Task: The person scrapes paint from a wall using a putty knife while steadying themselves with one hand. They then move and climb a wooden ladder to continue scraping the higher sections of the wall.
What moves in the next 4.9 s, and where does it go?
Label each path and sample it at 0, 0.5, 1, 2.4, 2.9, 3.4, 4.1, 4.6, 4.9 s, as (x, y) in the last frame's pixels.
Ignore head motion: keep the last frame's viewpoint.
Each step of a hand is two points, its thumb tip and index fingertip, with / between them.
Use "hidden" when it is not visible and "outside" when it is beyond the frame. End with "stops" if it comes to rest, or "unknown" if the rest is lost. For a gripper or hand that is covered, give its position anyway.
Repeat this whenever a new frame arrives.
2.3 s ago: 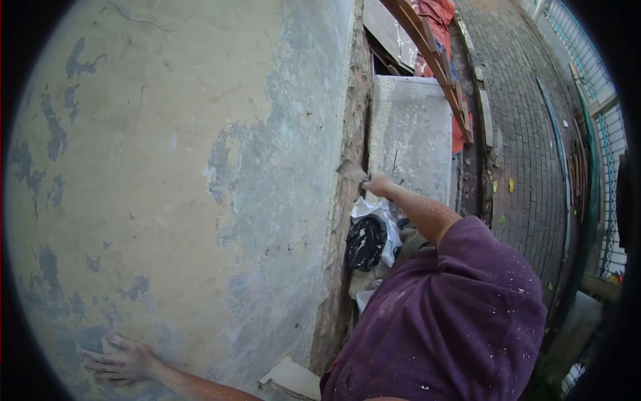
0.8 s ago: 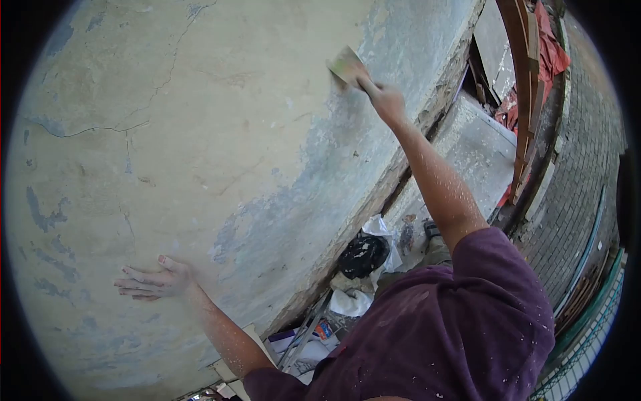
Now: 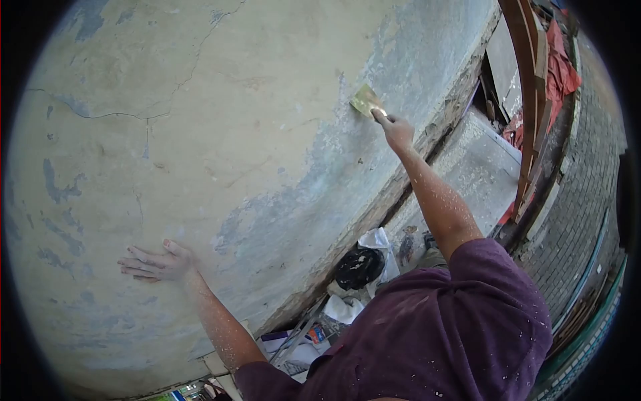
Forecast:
metal putty knife with wooden handle: (374, 107) (315, 127) (322, 134) (301, 186) (314, 182) (223, 137) (112, 152) (136, 148) (125, 93)
right hand: (362, 102)/(371, 113) (316, 131)/(331, 141) (321, 140)/(341, 155) (295, 190)/(312, 191) (304, 181)/(322, 184) (212, 139)/(247, 147) (121, 161)/(144, 174) (144, 157)/(168, 170) (132, 99)/(158, 116)

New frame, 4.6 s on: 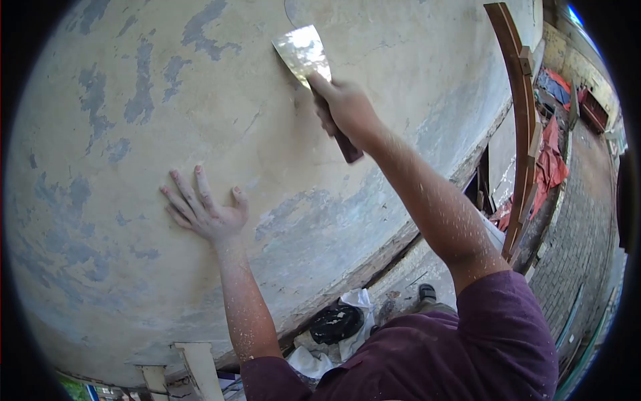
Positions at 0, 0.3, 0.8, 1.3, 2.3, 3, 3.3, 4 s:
metal putty knife with wooden handle: (312, 72) (336, 35) (415, 151) (424, 131) (435, 93) (440, 130) (428, 74) (435, 147)
left hand: (235, 184)/(196, 163) (237, 181)/(196, 163) (300, 141)/(256, 117) (360, 112)/(335, 85) unknown
right hand: (315, 82)/(322, 107) (337, 43)/(346, 67) (415, 151)/(415, 168) (427, 127)/(423, 145) (440, 95)/(436, 111) (440, 119)/(435, 132) (434, 79)/(431, 95) (435, 139)/(432, 154)

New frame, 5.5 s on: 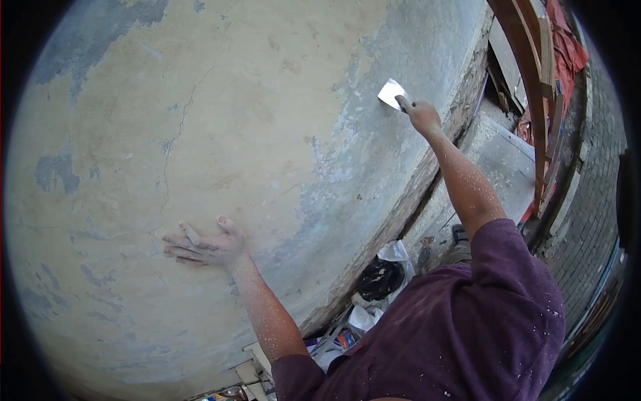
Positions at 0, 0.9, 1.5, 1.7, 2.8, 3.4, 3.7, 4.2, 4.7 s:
metal putty knife with wooden handle: (399, 100) (361, 58) (402, 63) (358, 26) (343, 45) (416, 33) (443, 15) outside outside
left hand: (219, 216)/(178, 222) (219, 217)/(179, 223) (218, 215)/(178, 222) (220, 214)/(181, 221) (278, 149)/(247, 133) (279, 146)/(247, 131) (281, 143)/(247, 132) (283, 139)/(246, 135) (281, 137)/(246, 132)
right hand: (392, 91)/(403, 105) (366, 59)/(382, 75) (400, 57)/(415, 74) (357, 25)/(374, 43) (340, 47)/(365, 68) (416, 57)/(423, 40) (443, 34)/(439, 14) outside outside

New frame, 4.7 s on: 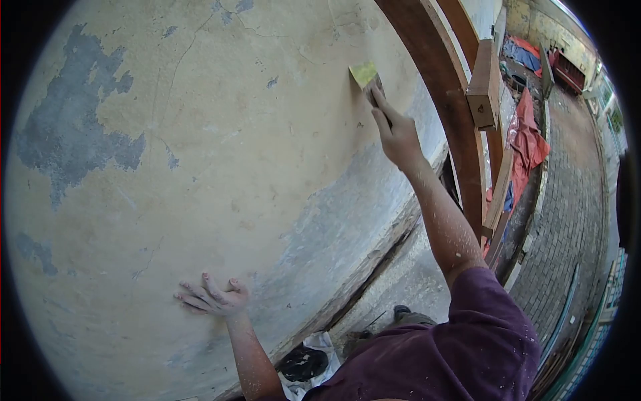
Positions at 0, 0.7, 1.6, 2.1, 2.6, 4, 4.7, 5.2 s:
metal putty knife with wooden handle: (370, 86) (355, 67) (321, 28) outside outside (307, 87) outside outside
right hand: (373, 104)/(374, 81) (359, 78)/(363, 54) (325, 45)/(326, 24) outside unknown

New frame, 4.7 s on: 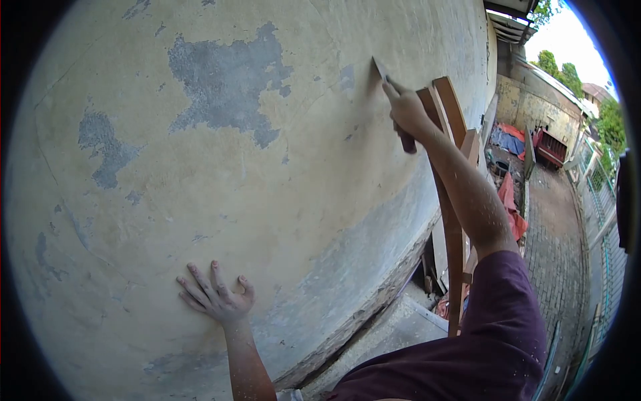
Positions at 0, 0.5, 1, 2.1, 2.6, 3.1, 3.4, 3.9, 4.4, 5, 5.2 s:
metal putty knife with wooden handle: (385, 78) (386, 70) (385, 52) (346, 42) (294, 80) hidden (217, 17) (363, 303) (381, 173) (393, 300) (415, 302)
right hand: (382, 73)/(384, 70) (390, 70)/(386, 75) (390, 48)/(387, 49) (349, 54)/(347, 35) (300, 88)/(292, 58) unknown

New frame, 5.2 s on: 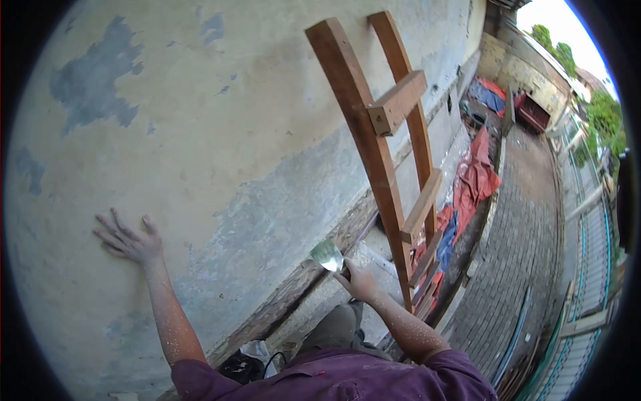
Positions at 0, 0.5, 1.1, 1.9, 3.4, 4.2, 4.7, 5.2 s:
metal putty knife with wooden handle: (334, 262) (431, 287) (448, 190) (434, 181) (427, 118) (428, 118) (424, 113) (434, 123)
left hand: (143, 213)/(111, 204) (173, 211)/(141, 208) (181, 210)/(146, 214) (179, 209)/(149, 215) (388, 158)/(354, 142) (384, 159)/(358, 152) (366, 164)/(350, 159) (375, 141)/(359, 132)
right hand: (336, 276)/(343, 260) (425, 296)/(434, 292) (440, 198)/(447, 202) (423, 188)/(434, 191) (416, 129)/(424, 128) (424, 126)/(426, 125) (416, 117)/(410, 113) (417, 119)/(413, 118)

